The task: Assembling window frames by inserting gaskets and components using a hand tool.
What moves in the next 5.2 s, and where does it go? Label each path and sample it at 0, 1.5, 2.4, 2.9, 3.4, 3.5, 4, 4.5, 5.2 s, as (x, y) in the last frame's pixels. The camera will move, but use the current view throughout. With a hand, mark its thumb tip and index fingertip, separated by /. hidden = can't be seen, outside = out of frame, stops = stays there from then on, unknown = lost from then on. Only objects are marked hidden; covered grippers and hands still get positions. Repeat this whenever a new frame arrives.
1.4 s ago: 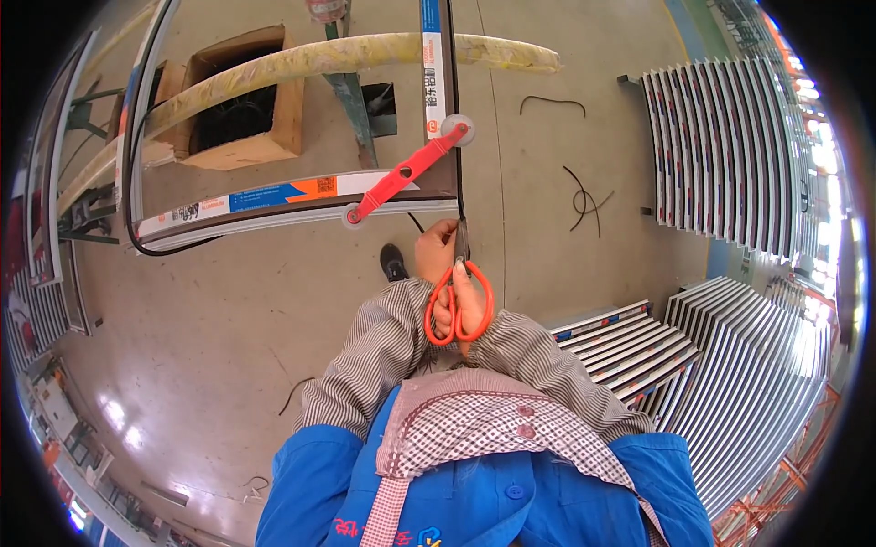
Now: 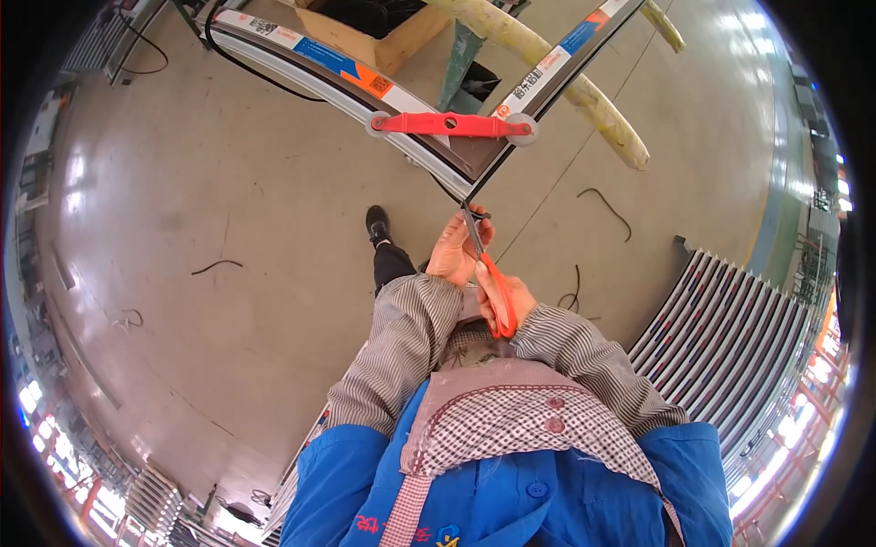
orange-handled scissors: (490, 276) (464, 284) (363, 209) (366, 209) (453, 277) (458, 275) (441, 243) (386, 266) (321, 288)
red double-wheel roller tool: (450, 124) (450, 124) (450, 124) (450, 124) (450, 124) (446, 110) (379, 131) (362, 138) (362, 138)
window frame with labeled tape: (445, 27) (445, 27) (445, 27) (445, 27) (445, 27) (445, 27) outside outside outside
long black rubber gasket: (463, 205) (479, 196) (447, 189) (451, 189) (305, 107) (309, 103) (321, 96) (342, 98) (342, 98)
left hand: (467, 220)/(473, 209) (471, 196)/(467, 195) (441, 184)/(436, 170) (442, 182)/(431, 170) (456, 184)/(450, 194) (457, 182)/(452, 193) (437, 165)/(433, 182) (342, 227)/(359, 223) (309, 264)/(318, 253)
right hand: (480, 263)/(483, 301) (486, 179)/(488, 195) (454, 201)/(455, 209) (450, 184)/(455, 200) (512, 184)/(511, 137) (510, 154)/(488, 110) (457, 154)/(422, 116) (363, 224)/(348, 178) (382, 165)/(386, 164)

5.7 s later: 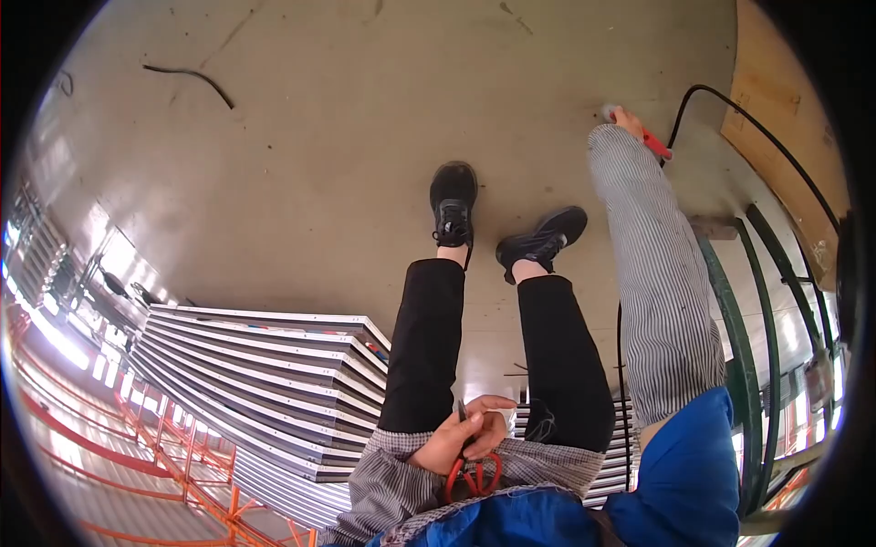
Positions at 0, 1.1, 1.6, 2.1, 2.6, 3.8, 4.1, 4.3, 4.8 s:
orange-handled scissors: (471, 465) outside outside outside outside hidden hidden hidden hidden
red double-wheel roller tool: (646, 138) outside outside outside outside hidden hidden hidden outside
long black rubber gasket: (732, 104) (732, 104) (642, 175) (669, 170) (689, 192) hidden hidden hidden hidden
left hand: (471, 410)/(504, 403) outside outside outside/(696, 540) outside unknown
right hand: (594, 104)/(594, 109) outside outside outside outside unknown

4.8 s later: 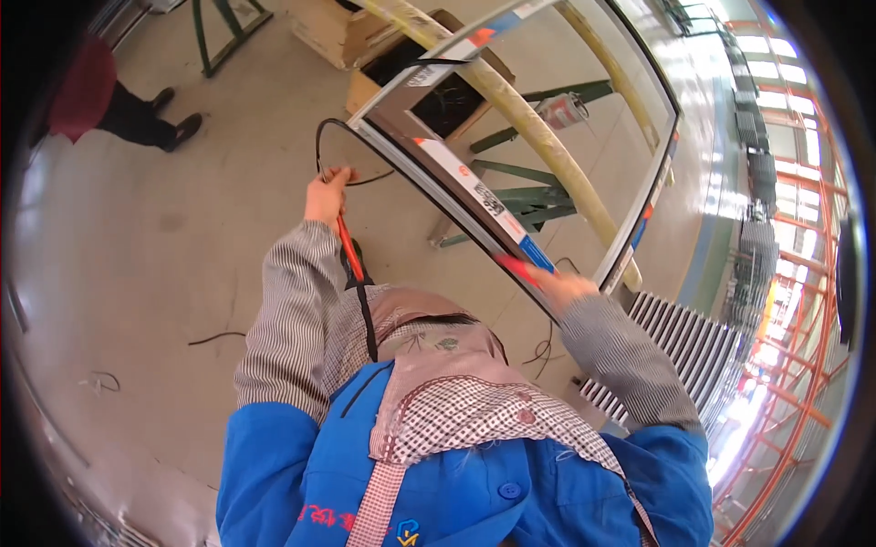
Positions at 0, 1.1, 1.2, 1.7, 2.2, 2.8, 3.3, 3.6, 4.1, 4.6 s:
orange-handled scissors: (348, 243) (372, 242) (369, 265) (360, 78) (405, 173) (336, 129) (265, 131) (319, 168) (302, 238) (319, 228)
red double-wheel roller tool: (519, 269) (520, 381) (531, 381) (456, 383) (451, 363) (444, 332) (460, 209) stops
window frame with labeled tape: (547, 144) (547, 144) (547, 144) (581, 139) (574, 152) (558, 153) stops
long black rubber gasket: (320, 144) (365, 152) (379, 158) (383, 211) (383, 211) (381, 133) (351, 110) (351, 110) (371, 191) (362, 163)
left hand: (350, 167)/(353, 170) (396, 177)/(390, 186) (417, 184)/(404, 181) (400, 161)/(410, 127) (447, 256)/(455, 225) (385, 68)/(379, 75) (280, 64)/(280, 76) (387, 120)/(390, 136) (355, 236)/(363, 235) (352, 239)/(353, 238)
right hand: (540, 285)/(533, 271) (514, 396)/(521, 392) (517, 389)/(523, 388) (439, 383)/(438, 387) (422, 365)/(423, 369) (421, 349)/(429, 351) (443, 222)/(466, 218) (307, 208)/(338, 205) (321, 248)/(287, 219) (339, 253)/(312, 212)

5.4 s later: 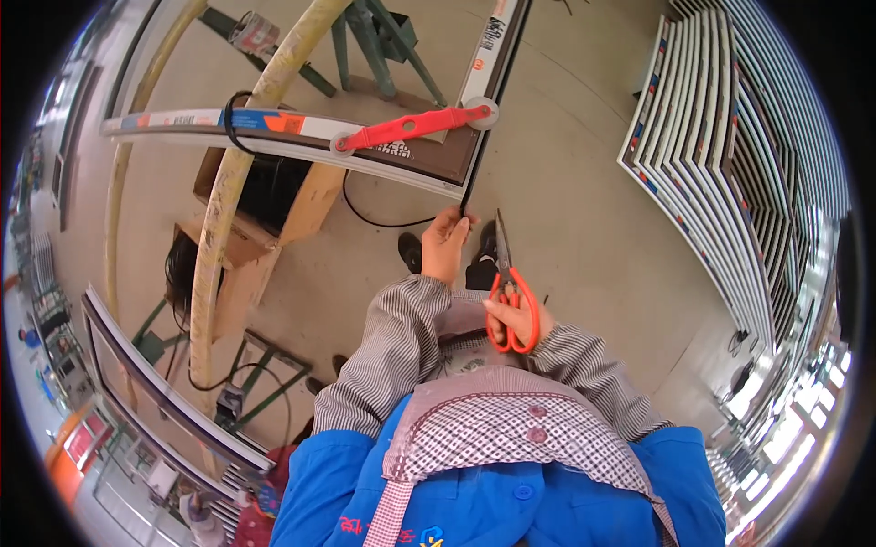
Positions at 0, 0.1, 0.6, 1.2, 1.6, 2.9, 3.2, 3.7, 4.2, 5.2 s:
orange-handled scissors: (508, 290) (516, 287) (511, 269) (506, 266) (512, 256) (487, 260) (496, 265) (427, 222) (375, 247) (467, 271)
long black rubber gasket: (404, 224) (404, 222) (414, 222) (411, 219) (414, 228) (406, 219) (410, 221) (447, 221) (441, 195) (406, 219)
left hand: (463, 220)/(467, 211) (468, 221)/(471, 211) (472, 210)/(472, 202) (477, 207)/(475, 201) (475, 207)/(473, 201) (456, 194)/(457, 197) (464, 194)/(463, 202) (449, 221)/(439, 219) (434, 199)/(418, 185) (445, 199)/(444, 207)
right hand: (490, 293)/(497, 309) (498, 296)/(506, 306) (501, 258)/(508, 296) (492, 250)/(506, 289) (499, 251)/(517, 278) (469, 176)/(477, 184) (477, 176)/(479, 193) (462, 192)/(467, 207) (452, 201)/(458, 209) (466, 184)/(465, 196)

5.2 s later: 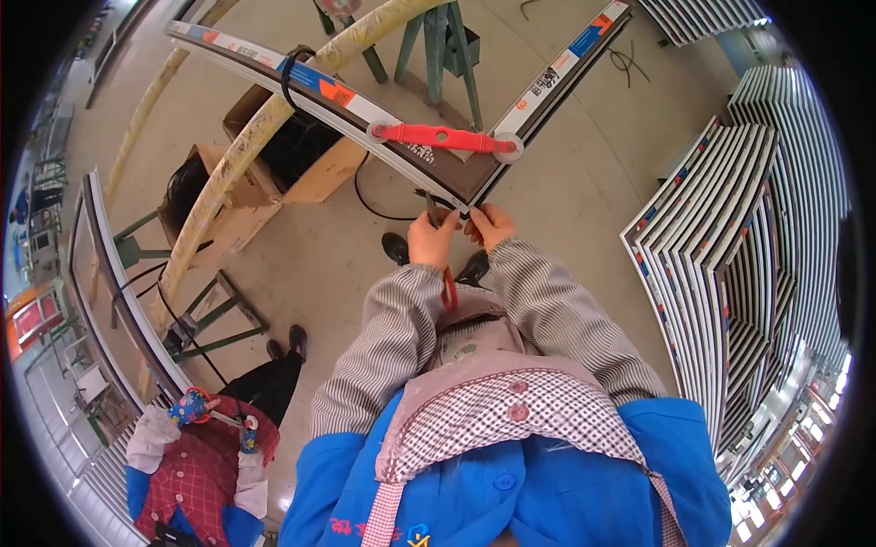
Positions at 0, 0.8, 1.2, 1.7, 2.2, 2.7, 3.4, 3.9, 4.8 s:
orange-handled scissors: (448, 283) (347, 226) (359, 182) (358, 174) (317, 174) (161, 157) (170, 51) (237, 23) (146, 13)
red double-wheel roller tool: (442, 138) (448, 182) (439, 197) (405, 171) (330, 111) outside (317, 105) (273, 63) (179, 36)
long black rubber gasket: (411, 217) (382, 191) (374, 129) (360, 111) (344, 124) (230, 126) (237, 52) (303, 37) (194, 26)
left hand: (452, 213)/(448, 219) (307, 188)/(316, 185) (319, 123)/(321, 118) (334, 107)/(336, 112) (268, 139)/(279, 132) (119, 130)/(132, 114) (146, 25)/(156, 21) outside/(200, 1) unknown
right hand: (475, 207)/(470, 217) (506, 211)/(474, 173) (496, 224)/(468, 198) (464, 192)/(424, 168) (369, 128)/(347, 107) outside (375, 126)/(344, 112) (314, 84)/(288, 72) (209, 33)/(188, 37)

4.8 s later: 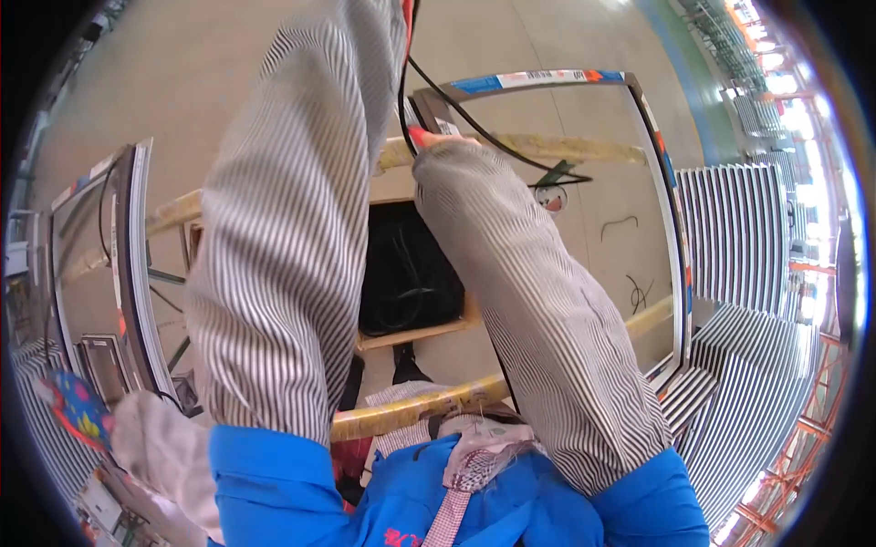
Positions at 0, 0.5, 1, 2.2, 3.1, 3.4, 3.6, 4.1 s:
orange-handled scissors: (408, 16) (386, 36) (372, 80) (539, 418) (454, 468) (458, 427) (458, 432) (550, 482)
red double-wheel roller tool: (418, 135) (409, 114) (399, 103) (517, 510) (590, 453) (610, 443) (619, 428) (662, 406)
window frame with labeled tape: (575, 219) (575, 219) (575, 219) (618, 353) (566, 337) (565, 341) (569, 337) (606, 331)
long black rubber gasket: (404, 89) (400, 54) (394, 55) (458, 212) stops
left hand: outside outside (396, 5)/(401, 11) (544, 446)/(550, 444) (466, 430)/(454, 425) (467, 430)/(452, 424) (467, 433)/(452, 427) (567, 451)/(557, 449)
right hand: (460, 197)/(431, 163) (430, 144)/(418, 119) (425, 130)/(405, 104) (502, 516)/(502, 517) (579, 463)/(583, 458) (596, 455)/(599, 449) (607, 441)/(609, 436) (651, 413)/(652, 412)

